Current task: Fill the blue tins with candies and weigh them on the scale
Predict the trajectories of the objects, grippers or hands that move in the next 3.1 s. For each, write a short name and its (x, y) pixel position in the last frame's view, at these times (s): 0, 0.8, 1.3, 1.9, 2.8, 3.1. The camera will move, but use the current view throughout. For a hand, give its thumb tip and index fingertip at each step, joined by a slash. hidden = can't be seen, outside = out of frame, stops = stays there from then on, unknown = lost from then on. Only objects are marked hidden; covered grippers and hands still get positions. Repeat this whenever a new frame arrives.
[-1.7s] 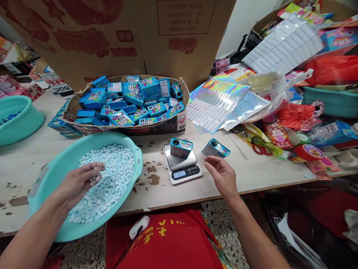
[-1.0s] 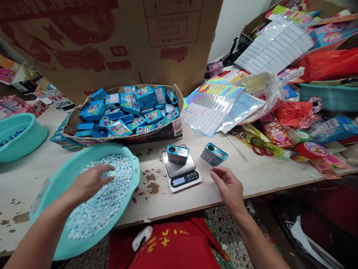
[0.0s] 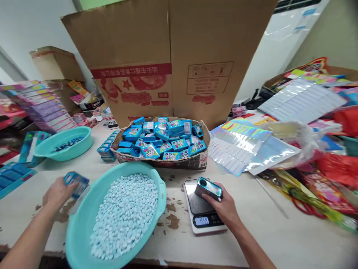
blue candy tin: (77, 183) (73, 190) stops
blue candy tin: (209, 190) (209, 191) (142, 188) (130, 195) (141, 194) (196, 185)
left hand: (82, 180)/(68, 181) (145, 215)/(143, 210) (107, 178)/(105, 182) (111, 170)/(110, 177) (111, 174)/(110, 181) (126, 192)/(124, 186)
right hand: (203, 194)/(208, 183) (210, 192)/(217, 177) (138, 194)/(144, 180) (122, 204)/(128, 189) (134, 203)/(140, 188) (194, 188)/(197, 178)

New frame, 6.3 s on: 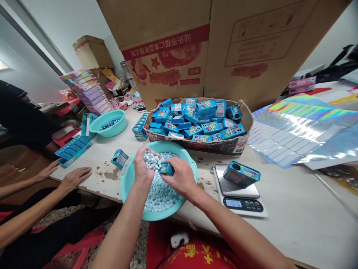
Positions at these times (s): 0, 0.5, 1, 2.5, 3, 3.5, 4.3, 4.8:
blue candy tin: (167, 169) (170, 167) (169, 165) (169, 159) (161, 172) (164, 170) (164, 170) (171, 168)
right hand: (162, 174)/(162, 164) (165, 173)/(166, 163) (164, 174)/(163, 163) (170, 165)/(175, 153) (160, 180)/(161, 169) (157, 179)/(160, 166) (161, 179)/(164, 166) (170, 173)/(172, 162)

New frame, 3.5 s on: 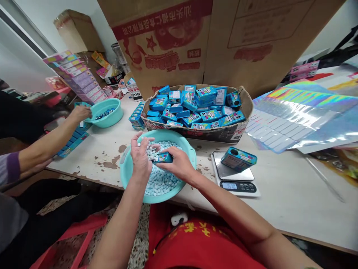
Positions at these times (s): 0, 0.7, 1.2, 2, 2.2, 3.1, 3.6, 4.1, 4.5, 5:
blue candy tin: (238, 159) (238, 159) (238, 159) (238, 159) (238, 159) (238, 159) (239, 158) (203, 157) (176, 147) (170, 149)
blue candy tin: (163, 158) (164, 158) (172, 155) (191, 159) (178, 157) (190, 169) (293, 163) (241, 156) stops
left hand: (147, 137)/(141, 133) (146, 134)/(148, 138) (177, 160)/(172, 144) (172, 166)/(168, 169) (149, 145)/(151, 151) (164, 132)/(163, 135) (239, 162)/(241, 152) (202, 161)/(196, 150) (144, 147)/(158, 142) (147, 152)/(149, 148)
right hand: (156, 166)/(159, 153) (161, 166)/(163, 153) (170, 160)/(172, 149) (195, 166)/(196, 152) (175, 162)/(178, 150) (196, 178)/(199, 161) (296, 159)/(312, 156) (220, 165)/(230, 145) (175, 157)/(173, 146) (167, 157)/(167, 146)

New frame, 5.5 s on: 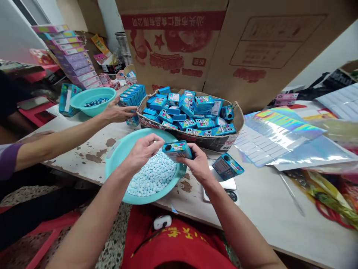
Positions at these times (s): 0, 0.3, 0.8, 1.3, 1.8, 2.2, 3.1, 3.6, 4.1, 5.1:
blue candy tin: (177, 151) (183, 152) (317, 199) (302, 214) (299, 213) (306, 213) (299, 213) (302, 215) (307, 215) (236, 169)
blue candy tin: (228, 167) (228, 167) (228, 167) (228, 167) (228, 167) (228, 167) (228, 167) (228, 167) (228, 167) (205, 146)
left hand: (165, 143)/(164, 147) (169, 137)/(167, 139) (187, 158)/(184, 157) (238, 159)/(249, 159) (236, 153)/(246, 154) (167, 169)/(163, 166) (231, 156)/(231, 158) (240, 153)/(240, 153) (188, 147)/(182, 144) (213, 151)/(211, 139)
right hand: (177, 158)/(181, 148) (180, 159)/(185, 149) (306, 201)/(318, 198) (297, 216)/(303, 214) (296, 214)/(302, 212) (300, 214)/(308, 213) (296, 213)/(300, 211) (299, 215)/(303, 213) (303, 215)/(309, 216) (235, 173)/(240, 170)

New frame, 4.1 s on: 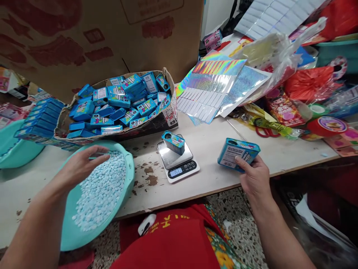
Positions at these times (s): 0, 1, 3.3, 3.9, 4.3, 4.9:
blue candy tin: (238, 155) (176, 146) (169, 145) (107, 160) (85, 176) outside
blue candy tin: (173, 143) (138, 140) (38, 190) stops
left hand: (112, 156)/(111, 153) (132, 148)/(130, 134) (89, 179)/(92, 178) (47, 181)/(58, 174) (42, 188)/(46, 165) outside
right hand: (236, 157)/(242, 152) (175, 151)/(181, 144) (181, 155)/(192, 143) (111, 168)/(112, 152) (85, 180)/(86, 166) (125, 125)/(123, 119)

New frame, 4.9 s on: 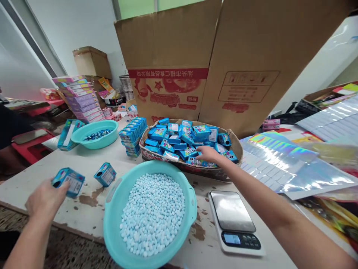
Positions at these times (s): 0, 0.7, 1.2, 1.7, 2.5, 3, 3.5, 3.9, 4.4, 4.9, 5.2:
blue candy tin: (69, 182) (88, 185) stops
blue candy tin: hidden (196, 160) (193, 181) (155, 201) (162, 199) (163, 197) (175, 179) (169, 191) (162, 200) stops
left hand: (75, 180)/(64, 181) (146, 210)/(140, 202) (171, 225)/(169, 217) unknown
right hand: (196, 159)/(194, 153) (199, 165)/(202, 154) (199, 169)/(189, 169) (153, 208)/(158, 184) (160, 205)/(158, 191) (164, 200)/(162, 187) (176, 182)/(178, 168) (171, 193)/(171, 180) (159, 208)/(157, 195) (162, 205)/(162, 192) (164, 204)/(163, 190)

